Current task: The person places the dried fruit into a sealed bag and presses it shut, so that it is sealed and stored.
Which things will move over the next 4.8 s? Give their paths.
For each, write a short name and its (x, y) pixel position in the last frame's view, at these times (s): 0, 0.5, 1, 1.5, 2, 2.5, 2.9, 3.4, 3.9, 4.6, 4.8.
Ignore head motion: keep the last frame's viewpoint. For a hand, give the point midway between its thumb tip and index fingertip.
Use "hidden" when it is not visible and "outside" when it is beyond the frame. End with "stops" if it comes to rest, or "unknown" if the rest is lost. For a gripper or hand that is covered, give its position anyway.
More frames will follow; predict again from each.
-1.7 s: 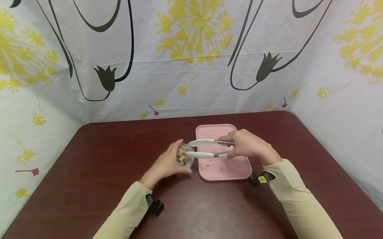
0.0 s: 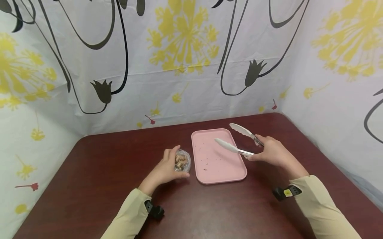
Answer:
white kitchen tongs: (254, 148) (261, 148) stops
left hand: (188, 160) (184, 160) (182, 162) (183, 163) (184, 161) (184, 158) (181, 159) (175, 159) (171, 169) stops
right hand: (254, 150) (261, 146) (266, 144) (266, 144) (266, 147) (265, 142) (254, 136) (220, 147) (199, 150) (190, 154) (190, 154)

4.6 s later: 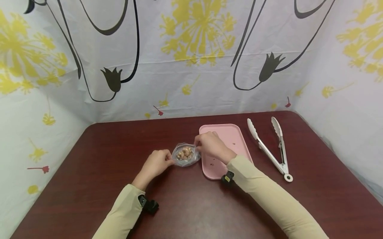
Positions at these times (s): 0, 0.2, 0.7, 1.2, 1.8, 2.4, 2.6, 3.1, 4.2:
clear zip bag of dried fruit: (186, 155) (186, 155) (185, 155) (188, 147) (191, 138) (193, 135) (193, 135) (196, 135) (198, 134)
left hand: (176, 162) (176, 162) (175, 161) (176, 156) (186, 147) (188, 142) (187, 142) (189, 144) (188, 148)
right hand: (198, 149) (198, 149) (198, 147) (203, 139) (209, 130) (211, 129) (211, 129) (213, 127) (220, 119)

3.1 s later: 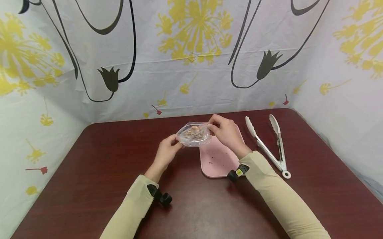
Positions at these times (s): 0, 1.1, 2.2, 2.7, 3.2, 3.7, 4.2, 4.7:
clear zip bag of dried fruit: (194, 134) (196, 133) (199, 130) (197, 134) (197, 136) (196, 135) (193, 129) (190, 122)
left hand: (187, 143) (186, 147) (183, 151) (184, 148) (182, 130) (182, 126) (179, 119) (174, 114)
right hand: (211, 126) (218, 118) (224, 109) (217, 113) (215, 115) (216, 114) (218, 118) (214, 135)

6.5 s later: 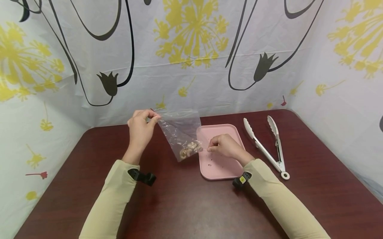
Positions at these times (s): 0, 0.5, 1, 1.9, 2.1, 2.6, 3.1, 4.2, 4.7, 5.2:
clear zip bag of dried fruit: (183, 134) (187, 134) (186, 136) (191, 133) (192, 133) (196, 134) (195, 133) (195, 139) stops
left hand: (164, 117) (169, 118) (171, 118) (183, 147) (187, 153) (189, 157) (186, 156) (180, 124) (182, 126) (188, 128)
right hand: (213, 151) (212, 150) (209, 127) (208, 116) (208, 114) (217, 115) (218, 114) (213, 122) (212, 125) (211, 126)

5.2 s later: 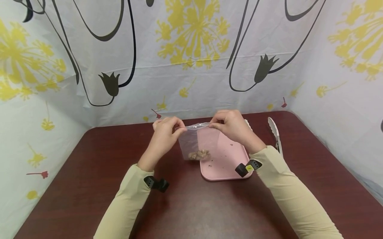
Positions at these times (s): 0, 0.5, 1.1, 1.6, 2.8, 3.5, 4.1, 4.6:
left hand: (189, 129) (191, 129) (198, 131) (200, 131) (202, 128) (193, 131) (189, 130) (184, 128)
right hand: (212, 126) (210, 129) (209, 129) (207, 130) (203, 129) (211, 130) (216, 129) (213, 126)

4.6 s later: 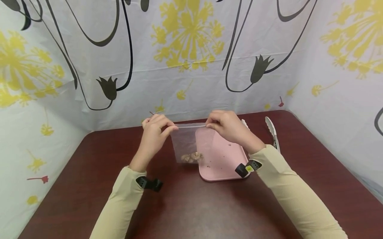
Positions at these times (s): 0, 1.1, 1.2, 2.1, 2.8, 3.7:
clear zip bag of dried fruit: (193, 143) (192, 141) (190, 141) (177, 148) (178, 148) (180, 153)
left hand: (181, 129) (181, 125) (181, 124) (165, 128) (166, 127) (167, 135)
right hand: (210, 127) (210, 122) (209, 122) (192, 126) (191, 124) (193, 132)

